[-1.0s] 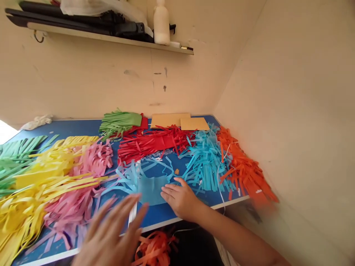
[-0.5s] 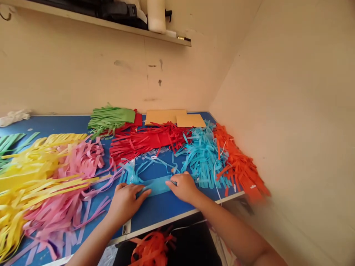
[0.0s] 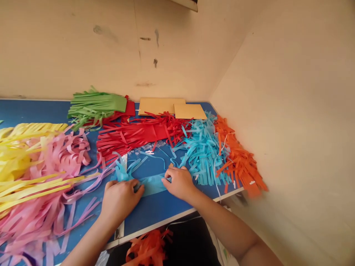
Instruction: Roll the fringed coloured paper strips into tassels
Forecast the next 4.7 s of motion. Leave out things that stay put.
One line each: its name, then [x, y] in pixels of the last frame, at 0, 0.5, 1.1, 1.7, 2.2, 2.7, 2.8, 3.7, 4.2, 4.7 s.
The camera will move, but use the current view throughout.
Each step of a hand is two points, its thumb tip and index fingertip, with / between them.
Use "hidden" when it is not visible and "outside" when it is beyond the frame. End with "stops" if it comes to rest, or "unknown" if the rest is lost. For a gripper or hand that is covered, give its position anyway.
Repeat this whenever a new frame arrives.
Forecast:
light blue fringed paper strip: [152, 185] [151, 185] [154, 182] [153, 178] [152, 178] [149, 179] [151, 180] stops
left hand: [142, 184]/[135, 191] [139, 182]/[136, 178] [141, 192]/[147, 187] [144, 179]/[137, 186] [142, 181]/[147, 181] [147, 182]/[147, 183] [144, 186]/[145, 186] [141, 184]/[148, 183] [150, 182]/[149, 181] [146, 182]/[146, 182]
right hand: [164, 179]/[167, 180] [163, 179]/[165, 179] [170, 188]/[160, 182] [161, 175]/[166, 176] [161, 178]/[163, 175] [155, 180]/[157, 179] [159, 178]/[160, 181] [161, 178]/[163, 178] [155, 176]/[158, 178] [157, 176]/[158, 178]

